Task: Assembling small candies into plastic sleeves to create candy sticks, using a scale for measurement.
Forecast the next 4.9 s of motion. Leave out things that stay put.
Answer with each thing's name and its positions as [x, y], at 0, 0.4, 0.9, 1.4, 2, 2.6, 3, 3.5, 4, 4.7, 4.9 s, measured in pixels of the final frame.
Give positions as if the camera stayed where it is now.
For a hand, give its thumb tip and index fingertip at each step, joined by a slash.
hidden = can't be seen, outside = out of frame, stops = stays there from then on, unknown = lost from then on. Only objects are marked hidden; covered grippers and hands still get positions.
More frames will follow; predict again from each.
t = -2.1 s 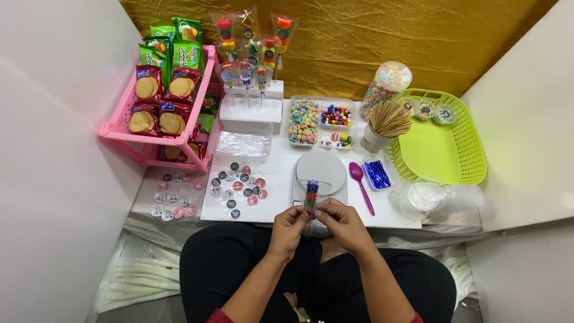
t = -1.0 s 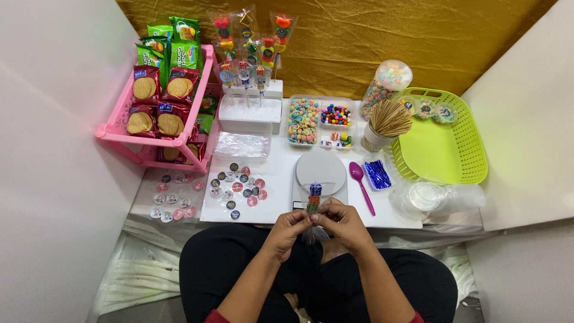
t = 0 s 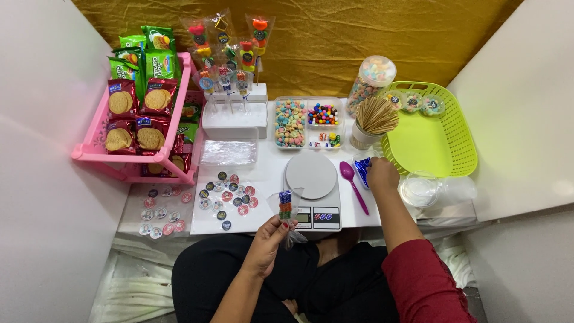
candy stick in clear plastic sleeve: [285, 207] [286, 209] [289, 206] [297, 212] [293, 212] [293, 215] [295, 216] [298, 218] stops
blue twist tie: hidden [370, 161] [373, 157] [300, 225] [302, 232] [300, 234] [301, 235] [287, 238] [283, 240] hidden hidden
left hand: [288, 225]/[293, 218] [290, 225]/[298, 216] [291, 224]/[295, 218] [297, 234]/[294, 219] [294, 235]/[290, 227] [293, 237]/[288, 222] [295, 238]/[291, 227] [296, 238]/[292, 232] [293, 239]/[291, 236] stops
right hand: [371, 168]/[373, 167] [374, 163]/[375, 162] [374, 163]/[374, 156] [305, 229]/[303, 223] [312, 241]/[307, 231] [310, 239]/[306, 232] [311, 241]/[308, 230] [298, 251]/[289, 245] [291, 250]/[284, 242] stops

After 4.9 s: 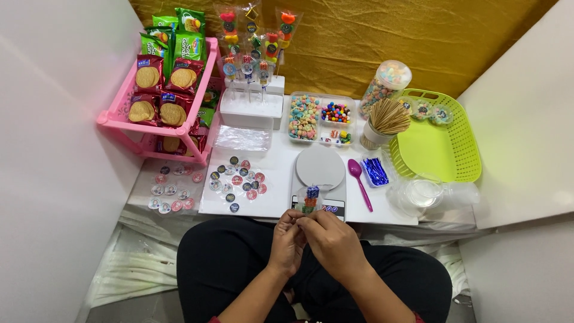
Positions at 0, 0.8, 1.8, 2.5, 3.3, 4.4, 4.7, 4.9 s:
left hand: [303, 220]/[303, 218] [298, 218]/[300, 214] [301, 217]/[301, 211] [301, 218]/[303, 212] [299, 215]/[300, 211] [300, 215]/[305, 217] [297, 213]/[301, 218] [293, 210]/[300, 214]

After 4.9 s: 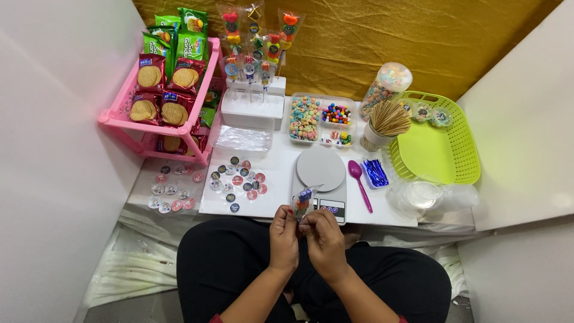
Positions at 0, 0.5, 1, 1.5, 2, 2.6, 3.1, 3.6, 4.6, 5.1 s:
candy stick in clear plastic sleeve: [302, 205] [299, 207] [304, 208] [306, 208] [313, 205] [300, 194] [306, 197] [314, 201] [316, 200] [308, 194]
blue twist tie: [304, 223] hidden hidden hidden hidden [305, 211] [311, 213] [313, 216] [318, 220] [310, 214]
left hand: [293, 211]/[300, 215] [295, 212]/[306, 208] [301, 214]/[301, 202] [299, 213]/[301, 213] [311, 226]/[311, 221] [302, 215]/[307, 214] [307, 219]/[306, 217] [309, 219]/[309, 217] [312, 221]/[312, 218] [306, 216]/[307, 216]
right hand: [304, 225]/[302, 222] [305, 217]/[302, 214] [305, 218]/[304, 214] [308, 218]/[307, 215] [316, 216]/[318, 215] [313, 221]/[308, 210] [311, 218]/[311, 212] [318, 216]/[318, 218] [322, 207]/[317, 208] [315, 219]/[314, 211]

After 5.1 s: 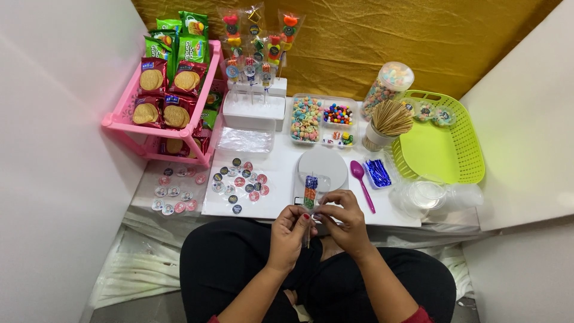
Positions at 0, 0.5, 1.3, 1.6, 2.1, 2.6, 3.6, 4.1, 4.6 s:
candy stick in clear plastic sleeve: [309, 194] [319, 203] [314, 215] [311, 216] [311, 223] [315, 224] [321, 220] [313, 229] [319, 225]
blue twist tie: [311, 214] [312, 220] [313, 230] [310, 232] [308, 236] [318, 241] [316, 242] [315, 242] hidden
left hand: [307, 216]/[309, 215] [315, 223]/[313, 220] [306, 215]/[307, 205] [301, 214]/[304, 202] [313, 216]/[311, 209] [304, 211]/[309, 206] [320, 235]/[316, 216] [298, 212]/[301, 214] [321, 238]/[316, 226]
right hand: [317, 218]/[315, 211] [325, 216]/[322, 212] [315, 222]/[312, 211] [313, 224]/[309, 213] [320, 209]/[313, 208] [309, 222]/[315, 215] [312, 222]/[316, 208] [308, 233]/[313, 220] [321, 214]/[323, 200]

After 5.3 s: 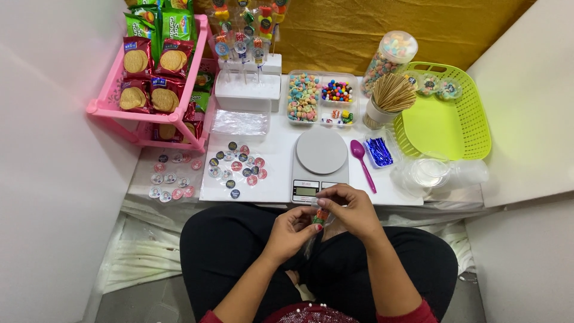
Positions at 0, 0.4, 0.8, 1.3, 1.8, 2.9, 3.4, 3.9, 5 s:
candy stick in clear plastic sleeve: [322, 214] [326, 211] [295, 194] [303, 183] [319, 155] [318, 153] [326, 148] stops
blue twist tie: hidden hidden [302, 208] [307, 201] [317, 176] [317, 170] [325, 163] stops
left hand: [324, 228]/[321, 213] [318, 235]/[317, 230] [308, 212]/[304, 212] [309, 207]/[309, 209] [304, 193]/[305, 183] [315, 195]/[313, 196] [320, 191]/[320, 192] [259, 160]/[258, 154] [219, 152]/[222, 148]
right hand: [319, 204]/[319, 196] [323, 194]/[323, 190] [310, 220]/[313, 196] [306, 216]/[305, 212] [310, 190]/[308, 187] [316, 187]/[316, 186] [325, 180]/[327, 177] [353, 172]/[351, 161] [349, 174]/[347, 166]

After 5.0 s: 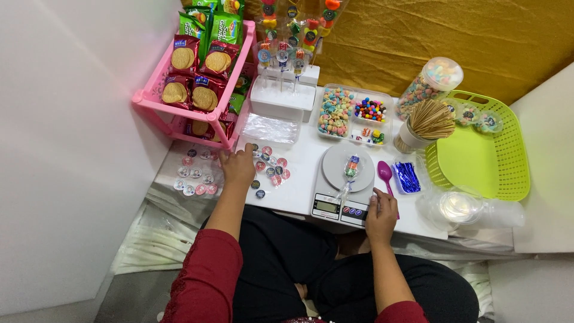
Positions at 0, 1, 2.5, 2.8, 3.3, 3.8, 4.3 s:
round white sticker: hidden [328, 194] [345, 189] [353, 174] [354, 161] stops
left hand: [245, 158]/[249, 154] [318, 192]/[324, 195] [338, 189]/[336, 189] [344, 174]/[343, 176] [348, 158]/[344, 161] [346, 162]/[348, 160] [346, 163]/[350, 160]
right hand: [373, 197]/[372, 190] [330, 198]/[331, 187] [349, 194]/[350, 192] [358, 180]/[357, 180] [361, 166]/[360, 167] [360, 166]/[360, 161] [359, 167]/[356, 161]

